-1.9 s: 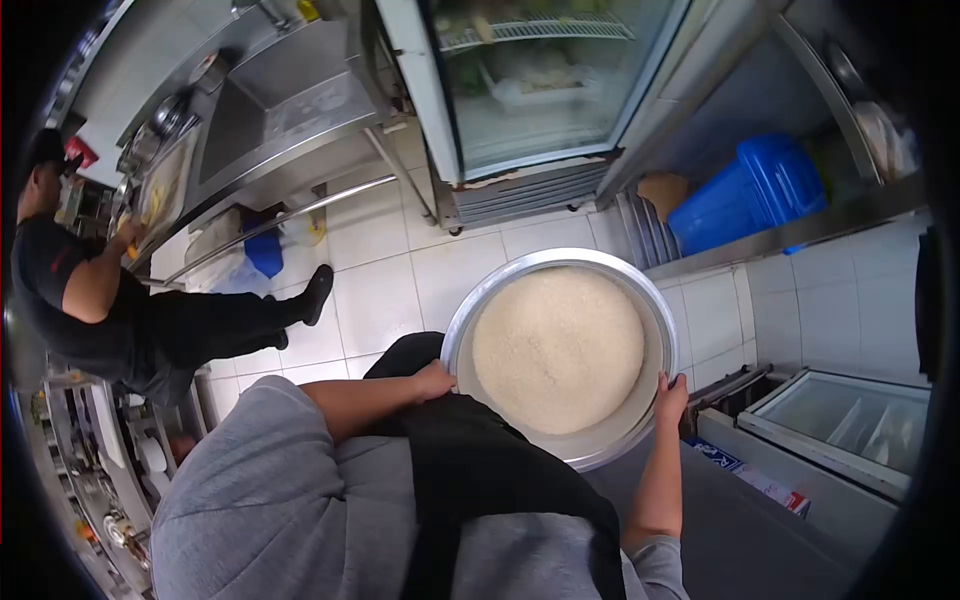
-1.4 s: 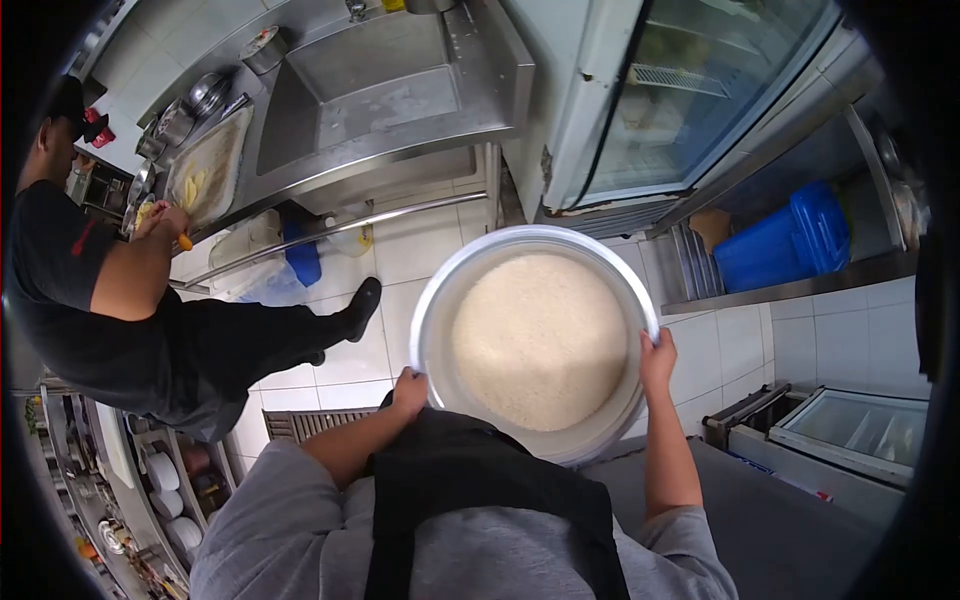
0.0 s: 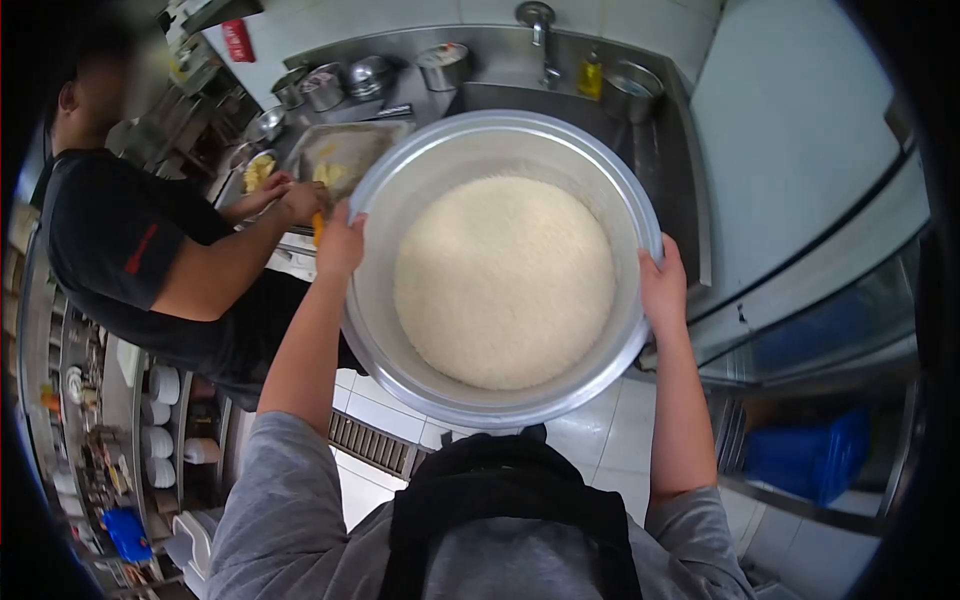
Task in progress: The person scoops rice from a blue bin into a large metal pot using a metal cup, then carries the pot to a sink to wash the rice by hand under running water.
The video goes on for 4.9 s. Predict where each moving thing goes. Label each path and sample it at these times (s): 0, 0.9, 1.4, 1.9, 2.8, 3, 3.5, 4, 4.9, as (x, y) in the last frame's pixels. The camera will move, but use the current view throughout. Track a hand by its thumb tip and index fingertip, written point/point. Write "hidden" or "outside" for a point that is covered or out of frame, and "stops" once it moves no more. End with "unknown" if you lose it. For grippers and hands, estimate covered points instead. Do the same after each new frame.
large metal pot of rice: (502, 270) (395, 424) (297, 474) (313, 469) (315, 424) (311, 394) (307, 268) (285, 212) (331, 106)
left hand: (358, 210)/(340, 197) (314, 491)/(307, 499) (301, 570)/(306, 579) (314, 580)/(320, 590) (248, 444)/(242, 447) (241, 410)/(235, 412) (245, 297)/(238, 300) (229, 258)/(219, 257) (284, 141)/(275, 144)
right hand: (646, 251)/(659, 235) (495, 282)/(497, 265) (280, 346)/(279, 326) (297, 335)/(294, 319) (410, 373)/(421, 358) (409, 347)/(422, 334) (387, 224)/(405, 215) (341, 162)/(353, 154) (373, 76)/(382, 71)

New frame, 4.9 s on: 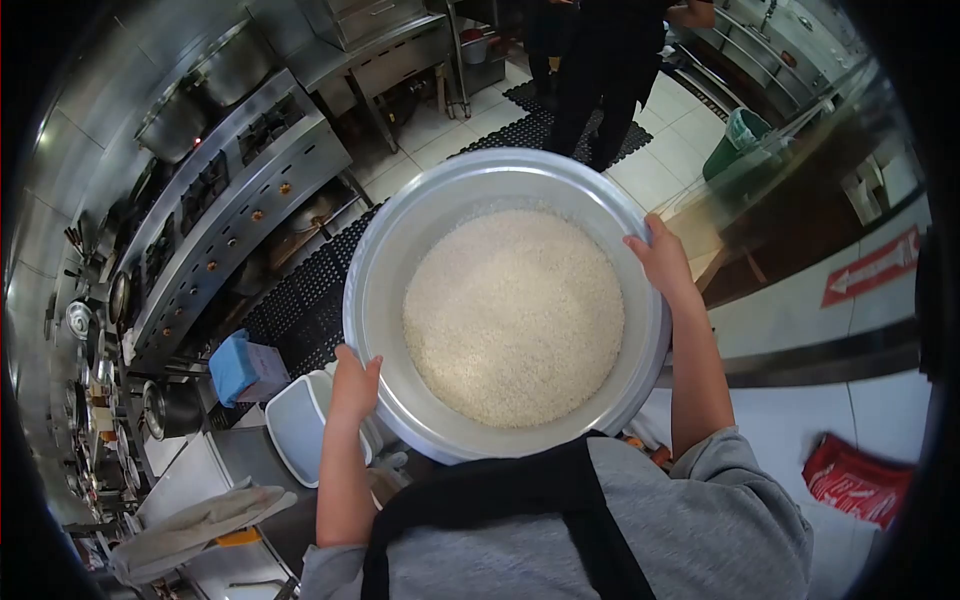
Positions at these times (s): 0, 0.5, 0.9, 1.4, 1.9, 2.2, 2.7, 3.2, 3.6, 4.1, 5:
large metal pot of rice: (507, 306) (488, 100) (497, 74) (498, 89) (494, 98) (494, 93) (494, 101) (492, 105) (507, 110) (526, 85) (526, 89)
chrome gooseneck faucet: hidden hidden hidden hidden hidden hidden outside outside outside (677, 44) (674, 51)
left hand: (375, 359)/(352, 355) (383, 122)/(366, 121) (399, 96)/(382, 96) (400, 92)/(386, 87) (402, 92)/(392, 91) (396, 98)/(391, 96) (399, 110)/(397, 105) (394, 111)/(393, 106) (403, 120)/(404, 116) (421, 103)/(417, 105) (421, 106)/(416, 109)
right hand: (630, 238)/(646, 224) (603, 73)/(618, 75) (598, 55)/(612, 57) (619, 87)/(636, 97) (620, 99)/(639, 109) (619, 92)/(641, 99) (622, 96)/(646, 95) (619, 89)/(643, 87) (619, 94)/(635, 96) (666, 69)/(673, 55) (648, 82)/(674, 84)

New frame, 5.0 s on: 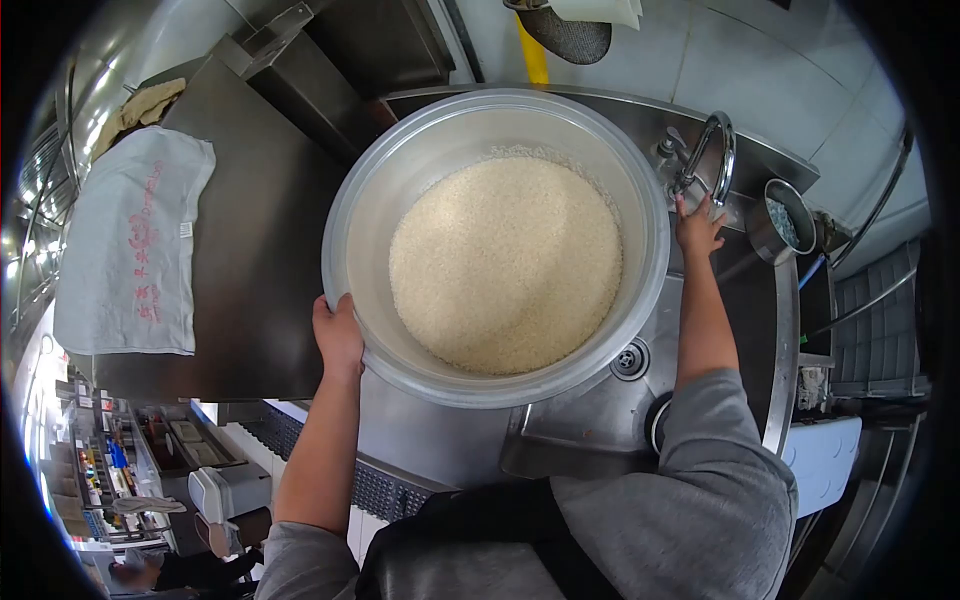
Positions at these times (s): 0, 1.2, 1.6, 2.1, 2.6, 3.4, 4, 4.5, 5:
large metal pot of rice: (497, 247) (464, 262) (431, 297) (420, 309) (403, 316) (443, 257) (418, 260) (419, 263) (397, 277)
chrome gooseneck faucet: (715, 147) (682, 119) stops
left hand: (345, 294)/(343, 291) (345, 292)/(337, 285) (398, 351)/(398, 333) (394, 397)/(400, 374) (406, 397)/(407, 363) (429, 283)/(429, 257) (425, 403)/(431, 367) (420, 407)/(430, 364) (417, 409)/(422, 371)
right hand: (676, 199)/(710, 197) (571, 255)/(587, 231) (483, 354)/(505, 357) (482, 355)/(502, 358) (490, 345)/(519, 340) (561, 211)/(587, 192) (511, 327)/(497, 278) (528, 208)/(535, 205) (560, 273)/(568, 233)

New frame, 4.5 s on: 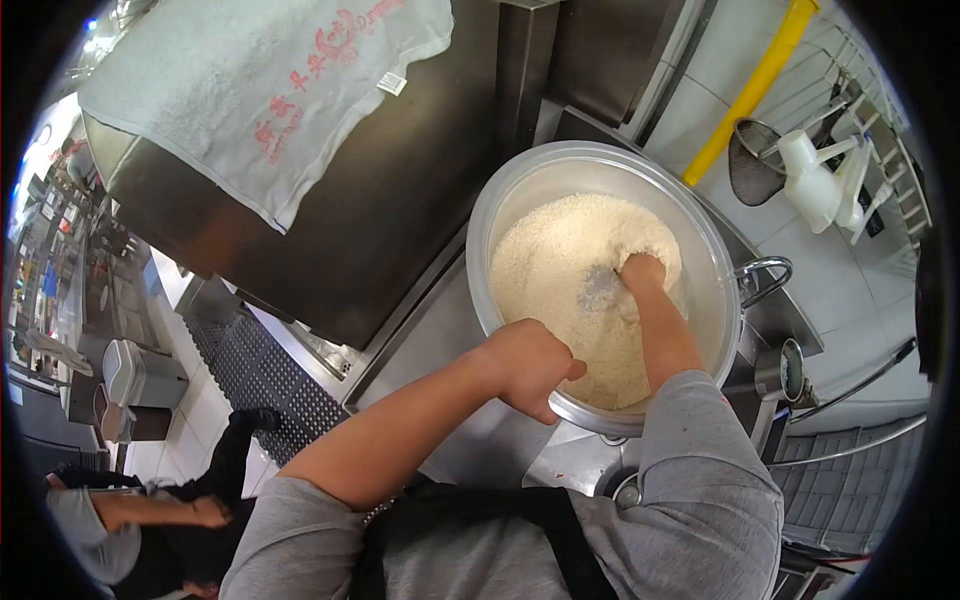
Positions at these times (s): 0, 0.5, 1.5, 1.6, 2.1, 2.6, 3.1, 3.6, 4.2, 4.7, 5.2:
left hand: (543, 413)/(563, 377) (544, 415)/(559, 381) (542, 412)/(553, 379) (542, 413)/(551, 380) (519, 394)/(519, 362) (523, 387)/(532, 356) (520, 386)/(532, 355) (518, 383)/(532, 354) (517, 381)/(532, 352) (524, 371)/(538, 343) (530, 373)/(541, 343)
right hand: (630, 269)/(632, 268) (646, 338)/(661, 309) (582, 231)/(581, 232) (559, 252)/(558, 252) (634, 319)/(645, 275) (544, 247)/(540, 244) (625, 332)/(621, 291) (511, 256)/(513, 251) (615, 329)/(598, 289) (565, 295)/(561, 278) (647, 305)/(657, 285)

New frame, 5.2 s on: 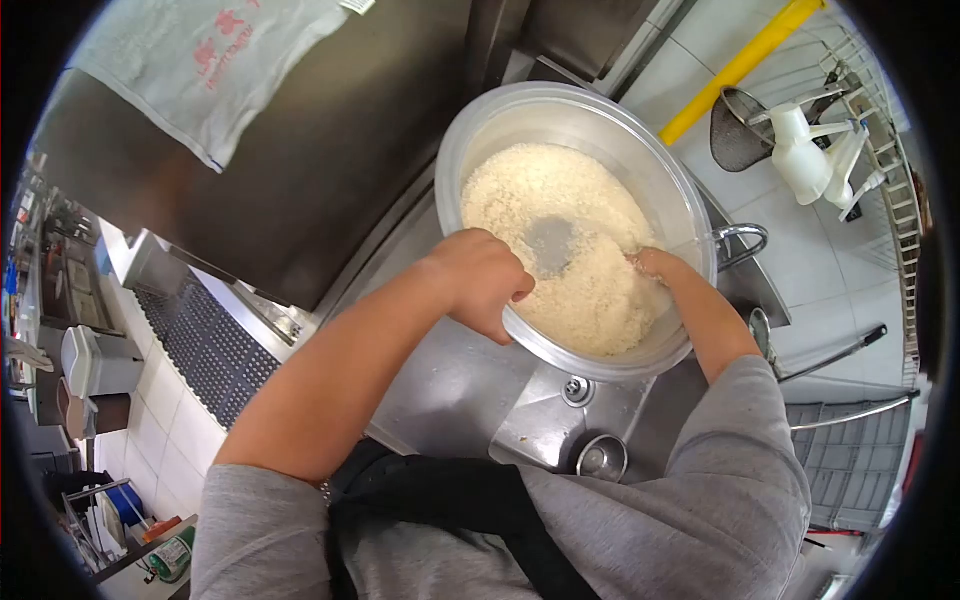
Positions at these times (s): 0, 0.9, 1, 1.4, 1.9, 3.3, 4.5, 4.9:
right hand: (616, 263)/(626, 243) (535, 283)/(510, 253) (572, 314)/(535, 279) (559, 214)/(552, 175) (564, 273)/(553, 246) (590, 203)/(605, 202) (521, 193)/(531, 196) (621, 256)/(626, 258)

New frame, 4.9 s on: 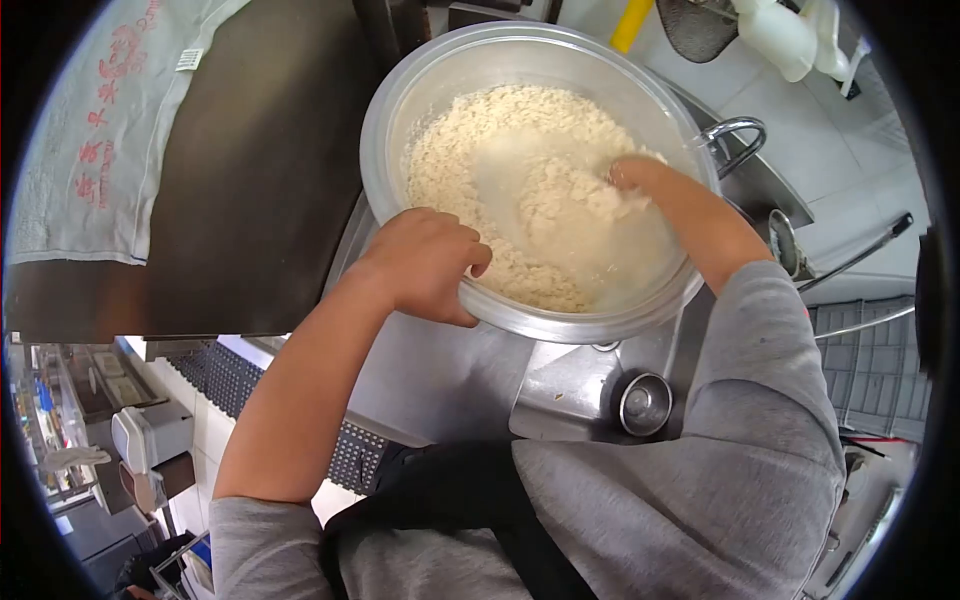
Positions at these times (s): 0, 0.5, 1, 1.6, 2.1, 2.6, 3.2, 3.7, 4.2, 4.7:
large metal pot of rice: (540, 181) (528, 173) (530, 171) (527, 168) (527, 172) (524, 171) (528, 172) (519, 170) (514, 168) (523, 170)
right hand: (608, 184)/(616, 185) (461, 217)/(465, 212) (534, 168)/(536, 172) (502, 130)/(510, 126) (617, 205)/(621, 208) (469, 211)/(473, 200) (612, 194)/(617, 194) (479, 248)/(474, 234) (530, 147)/(540, 134) (456, 180)/(452, 171)

